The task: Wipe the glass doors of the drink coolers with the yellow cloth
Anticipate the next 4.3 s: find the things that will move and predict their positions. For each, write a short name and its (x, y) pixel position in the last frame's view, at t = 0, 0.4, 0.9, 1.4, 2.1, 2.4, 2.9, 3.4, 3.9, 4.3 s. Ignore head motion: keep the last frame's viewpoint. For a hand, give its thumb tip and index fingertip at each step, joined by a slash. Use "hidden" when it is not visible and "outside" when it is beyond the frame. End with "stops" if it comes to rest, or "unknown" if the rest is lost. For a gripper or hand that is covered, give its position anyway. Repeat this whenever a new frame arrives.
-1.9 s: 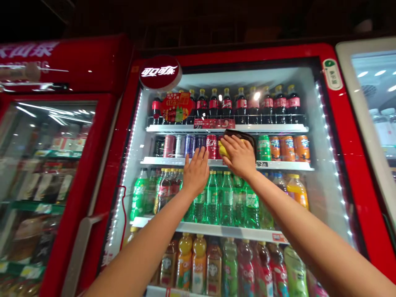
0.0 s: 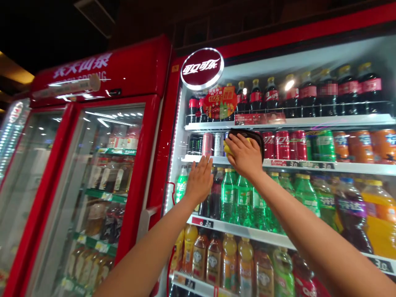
yellow cloth with dark backing: (244, 144) (236, 156) (216, 159) (197, 163) (181, 182) (184, 179) (187, 189) (207, 192) (232, 200) (250, 198)
left hand: (211, 175)/(213, 158) (196, 175)/(198, 160) (180, 182)/(184, 166) (170, 193)/(174, 177) (159, 211)/(165, 192) (156, 215)/(163, 196) (161, 207)/(164, 188) (180, 208)/(183, 189) (197, 213)/(200, 193) (220, 218)/(222, 197)
right hand: (230, 154)/(225, 140) (223, 167)/(217, 154) (204, 169)/(200, 156) (189, 170)/(184, 161) (175, 189)/(166, 181) (177, 188)/(172, 177) (180, 200)/(175, 186) (200, 206)/(194, 189) (226, 214)/(220, 195) (241, 211)/(237, 191)

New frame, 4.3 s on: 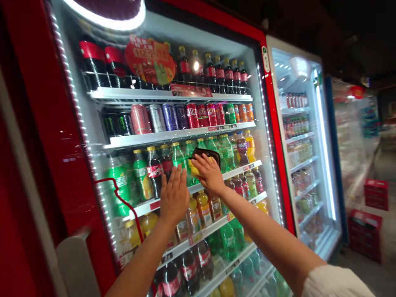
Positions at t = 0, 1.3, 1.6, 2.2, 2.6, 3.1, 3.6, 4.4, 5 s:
yellow cloth with dark backing: (204, 161) (255, 147) (253, 143) (271, 143) (273, 144) (272, 158) (274, 163) (250, 176) (214, 185)
left hand: (186, 187)/(186, 167) (229, 168)/(237, 152) (238, 164)/(245, 149) (253, 160)/(258, 149) (258, 159)/(263, 147) (259, 169)/(264, 157) (258, 176)/(262, 163) (225, 200)/(228, 186) (184, 229)/(187, 208)
right hand: (199, 174)/(192, 160) (251, 156)/(250, 143) (251, 152)/(248, 140) (266, 149)/(267, 137) (269, 154)/(267, 141) (269, 167)/(268, 153) (272, 172)/(269, 158) (243, 187)/(241, 174) (207, 199)/(206, 183)

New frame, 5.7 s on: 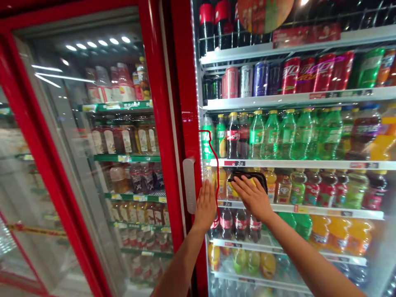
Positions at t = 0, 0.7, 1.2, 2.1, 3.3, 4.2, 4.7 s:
yellow cloth with dark backing: (248, 183) (218, 171) (228, 189) (281, 178) (366, 186) outside outside
left hand: (211, 197)/(212, 183) (208, 209)/(210, 194) (208, 215)/(208, 200) (247, 199)/(251, 183) (303, 203)/(312, 187) (340, 208)/(355, 191) unknown
right hand: (240, 190)/(228, 179) (213, 180)/(201, 172) (226, 199)/(216, 189) (274, 192)/(268, 176) (356, 203)/(355, 178) (386, 202)/(387, 179) outside

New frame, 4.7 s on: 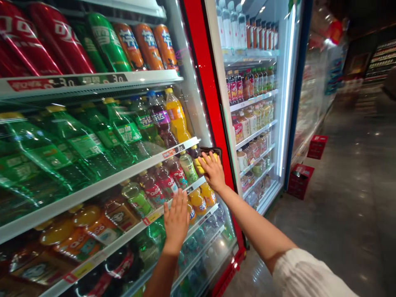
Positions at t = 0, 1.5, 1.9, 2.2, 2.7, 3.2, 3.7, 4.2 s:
yellow cloth with dark backing: (208, 159) (162, 223) (139, 239) (116, 276) outside outside outside outside
right hand: (208, 173)/(198, 159) (157, 242)/(143, 228) (133, 264)/(114, 253) outside outside outside outside outside

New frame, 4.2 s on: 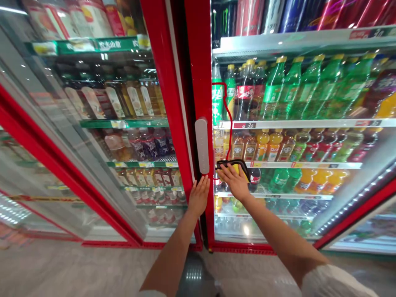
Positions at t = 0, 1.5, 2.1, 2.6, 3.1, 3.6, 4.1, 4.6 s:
yellow cloth with dark backing: (233, 170) (247, 178) (229, 181) (228, 185) (234, 184) (250, 182) (268, 182) (290, 181)
left hand: (203, 193)/(210, 179) (211, 196)/(218, 182) (211, 204)/(215, 191) (214, 200)/(216, 190) (215, 202)/(215, 191) (225, 199)/(227, 190) (242, 196)/(246, 188) (261, 196)/(265, 187)
right hand: (229, 181)/(219, 173) (241, 187)/(234, 176) (226, 191)/(218, 186) (224, 196)/(217, 192) (226, 194)/(221, 190) (242, 190)/(239, 186) (258, 187)/(257, 182) (278, 185)/(280, 178)

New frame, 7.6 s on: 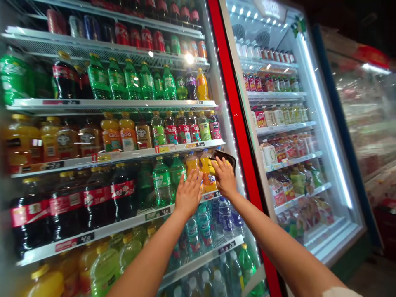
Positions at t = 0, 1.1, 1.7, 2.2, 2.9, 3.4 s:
yellow cloth with dark backing: (222, 163) (230, 170) (226, 179) (211, 182) (196, 198) (185, 195)
left hand: (201, 189)/(203, 173) (207, 195)/(209, 177) (201, 207)/(200, 187) (191, 216)/(186, 194) (170, 225)/(165, 202) (160, 230)/(155, 206)
right hand: (219, 174)/(212, 160) (224, 183)/(221, 167) (223, 193)/(216, 178) (204, 197)/(199, 183) (192, 210)/(182, 198) (181, 211)/(170, 195)

